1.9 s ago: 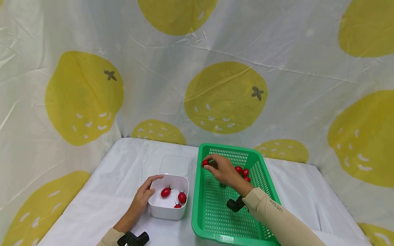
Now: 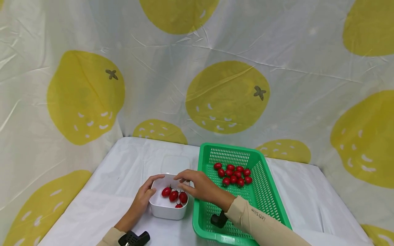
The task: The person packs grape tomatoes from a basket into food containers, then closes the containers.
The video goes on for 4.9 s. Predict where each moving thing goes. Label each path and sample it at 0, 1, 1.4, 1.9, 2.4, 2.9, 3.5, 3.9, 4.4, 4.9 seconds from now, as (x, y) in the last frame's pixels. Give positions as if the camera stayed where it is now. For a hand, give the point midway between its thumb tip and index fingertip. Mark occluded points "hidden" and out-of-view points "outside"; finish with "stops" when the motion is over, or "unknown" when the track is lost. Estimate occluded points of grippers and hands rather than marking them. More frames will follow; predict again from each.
right hand: (181, 184) (182, 183) (193, 178) (206, 175) (217, 173) (223, 175) (226, 178) (226, 183) unknown

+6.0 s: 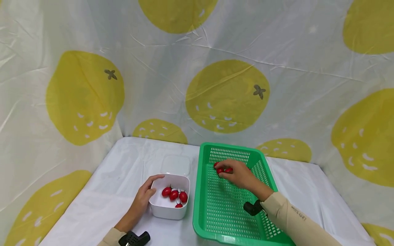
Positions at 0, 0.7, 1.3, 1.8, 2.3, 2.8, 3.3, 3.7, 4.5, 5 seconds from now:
red grape tomato: (220, 172) (209, 171) (196, 172) (186, 176) (178, 181) (177, 184) (172, 203) stops
right hand: (221, 173) (211, 171) (198, 174) (188, 178) (181, 182) (180, 184) (181, 184) (181, 184) (188, 176) (201, 172)

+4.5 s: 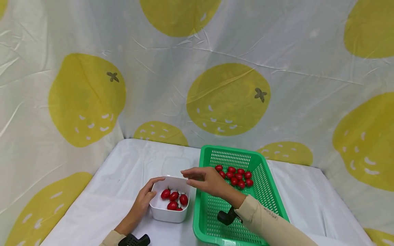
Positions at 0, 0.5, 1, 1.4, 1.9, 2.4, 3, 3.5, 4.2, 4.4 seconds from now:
red grape tomato: (222, 174) (222, 174) (222, 174) (222, 174) (221, 175) (220, 175) (216, 179) stops
right hand: (188, 179) (202, 175) (214, 168) (219, 167) (221, 172) (221, 175) (219, 181) (219, 183) (218, 181) (217, 179)

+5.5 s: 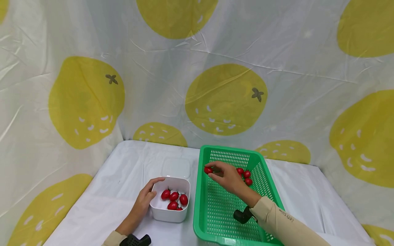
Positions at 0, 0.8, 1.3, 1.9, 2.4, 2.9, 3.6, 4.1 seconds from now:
red grape tomato: (208, 170) (193, 173) (182, 177) (173, 182) (172, 184) (164, 208) stops
right hand: (211, 171) (196, 175) (184, 180) (176, 184) (174, 185) (175, 185) (176, 182) (189, 176)

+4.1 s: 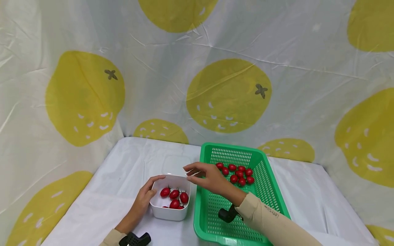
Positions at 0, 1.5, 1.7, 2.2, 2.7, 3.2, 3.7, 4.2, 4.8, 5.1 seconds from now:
red grape tomato: (220, 166) (220, 166) (220, 166) (220, 166) (215, 168) (215, 169) (215, 166) (215, 162) (211, 162) (207, 163)
right hand: (190, 175) (218, 158) (219, 158) (221, 161) (219, 166) (218, 169) (218, 167) (217, 162) (213, 163) (210, 163)

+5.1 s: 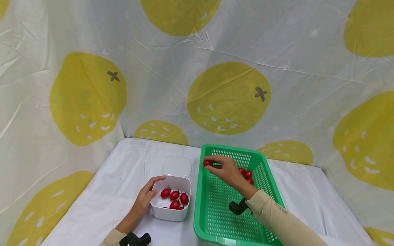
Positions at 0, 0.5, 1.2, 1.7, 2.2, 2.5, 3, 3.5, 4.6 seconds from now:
red grape tomato: (207, 163) (196, 168) (182, 180) (181, 182) (178, 195) stops
right hand: (210, 164) (198, 170) (183, 181) (183, 184) (182, 185) (183, 185) (183, 185) (183, 183) (210, 172)

